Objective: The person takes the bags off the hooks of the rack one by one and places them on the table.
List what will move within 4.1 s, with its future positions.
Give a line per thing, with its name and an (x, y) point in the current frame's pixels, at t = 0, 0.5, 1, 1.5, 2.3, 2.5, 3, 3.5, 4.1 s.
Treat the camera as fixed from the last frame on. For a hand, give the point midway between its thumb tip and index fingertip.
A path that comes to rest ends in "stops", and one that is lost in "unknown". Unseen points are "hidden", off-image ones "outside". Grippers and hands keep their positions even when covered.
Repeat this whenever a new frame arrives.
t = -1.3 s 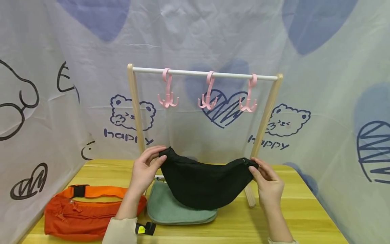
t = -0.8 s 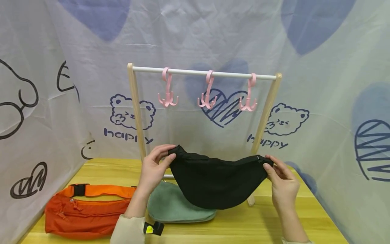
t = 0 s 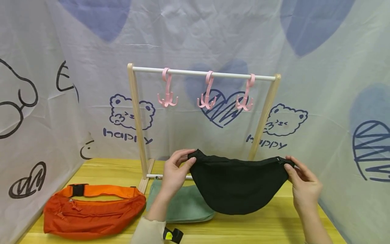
black crescent bag: (238, 185) (253, 188) (264, 191) (275, 193) (284, 195) (285, 196) (286, 204) (285, 209) (285, 211)
left hand: (194, 154) (207, 157) (220, 160) (231, 163) (245, 167) (246, 167) (247, 173) (246, 178) (244, 180)
right hand: (283, 160) (295, 160) (302, 160) (306, 158) (309, 161) (309, 162) (307, 171) (303, 178) (301, 184)

